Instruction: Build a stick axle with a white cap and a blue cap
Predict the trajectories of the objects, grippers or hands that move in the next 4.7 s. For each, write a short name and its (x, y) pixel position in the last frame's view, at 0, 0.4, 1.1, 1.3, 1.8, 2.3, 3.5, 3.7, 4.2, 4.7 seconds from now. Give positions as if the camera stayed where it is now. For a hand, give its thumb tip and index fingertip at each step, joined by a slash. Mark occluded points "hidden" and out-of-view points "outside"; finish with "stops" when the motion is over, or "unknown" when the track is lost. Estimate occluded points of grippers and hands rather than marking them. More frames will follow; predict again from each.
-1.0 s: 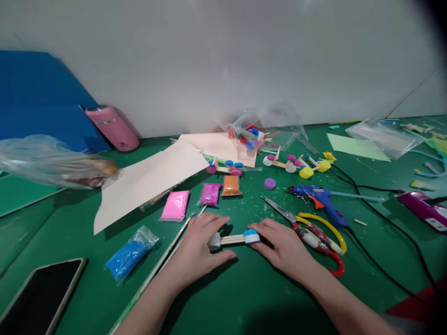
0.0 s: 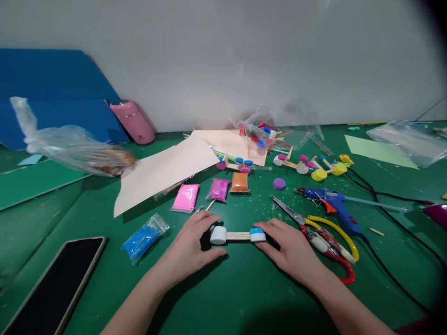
left hand: (224, 248)/(224, 219) (220, 241)/(228, 233) (221, 240)/(228, 235) (223, 244)/(229, 224) (242, 239)/(249, 236) stops

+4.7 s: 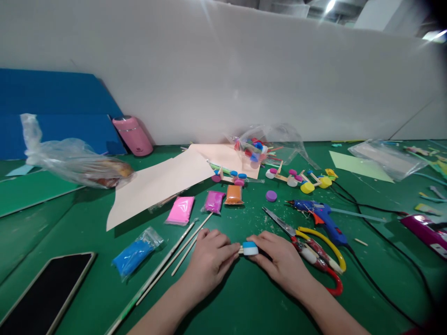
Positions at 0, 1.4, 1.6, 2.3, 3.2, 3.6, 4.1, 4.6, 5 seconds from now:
left hand: (236, 252)/(243, 250) (238, 251)/(243, 248) (238, 250)/(243, 248) (214, 267)/(210, 232) (214, 256)/(225, 244) (216, 255)/(225, 243) (216, 255)/(225, 241) (219, 259)/(224, 239) (240, 258)/(244, 249)
right hand: (252, 253)/(245, 246) (250, 252)/(246, 244) (250, 253)/(246, 245) (254, 257)/(250, 229) (255, 254)/(248, 243) (253, 253)/(248, 245) (254, 254)/(247, 245) (254, 258)/(249, 236) (255, 257)/(249, 236)

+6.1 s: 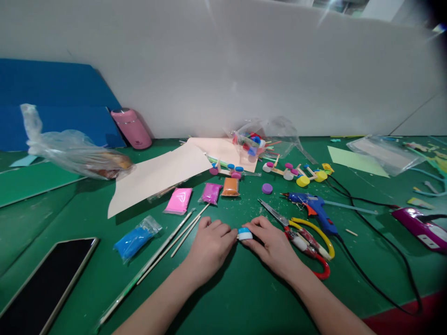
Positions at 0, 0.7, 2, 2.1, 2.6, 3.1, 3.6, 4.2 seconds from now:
left hand: (236, 237)/(238, 236) (235, 239)/(238, 229) (209, 233)/(208, 217) (210, 232)/(210, 217) (210, 235)/(210, 218) (209, 249)/(216, 230) (232, 242)/(237, 235) (232, 241)/(237, 234)
right hand: (246, 239)/(240, 232) (247, 241)/(241, 226) (251, 236)/(247, 217) (252, 234)/(248, 216) (251, 235)/(247, 216) (249, 244)/(241, 229) stops

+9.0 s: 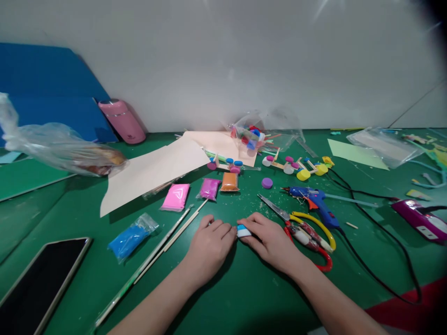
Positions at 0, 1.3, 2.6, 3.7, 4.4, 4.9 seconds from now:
wooden stick axle with white and blue caps: (230, 230) (224, 237) (234, 236) (230, 240) stops
left hand: (234, 234)/(237, 234) (209, 245)/(214, 225) (231, 241)/(238, 237) (230, 248)/(232, 229) (198, 218)/(201, 215) (191, 224)/(191, 224)
right hand: (245, 236)/(235, 226) (249, 245)/(241, 219) (246, 244)/(237, 232) (247, 249)/(239, 222) (266, 228)/(259, 225) (263, 229)/(257, 227)

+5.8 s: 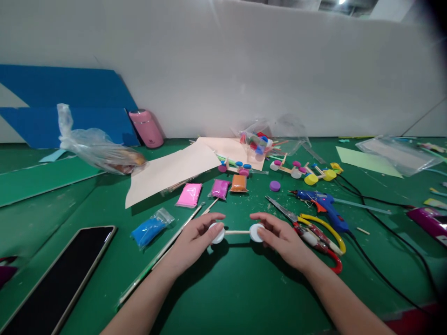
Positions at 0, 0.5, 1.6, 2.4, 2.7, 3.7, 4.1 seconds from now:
wooden stick axle with white and blue caps: (237, 233) (241, 227) (241, 224) (241, 233) (240, 233) (234, 221) (239, 232)
left hand: (222, 225)/(226, 219) (229, 230)/(230, 219) (223, 225)/(227, 215) (233, 242)/(237, 229) (235, 237)/(239, 233) (226, 231)/(230, 218) (232, 237)/(238, 230)
right hand: (258, 230)/(250, 219) (263, 217)/(253, 223) (261, 222)/(254, 217) (255, 249)/(250, 215) (249, 244)/(242, 217) (308, 198)/(320, 217) (261, 235)/(258, 204)

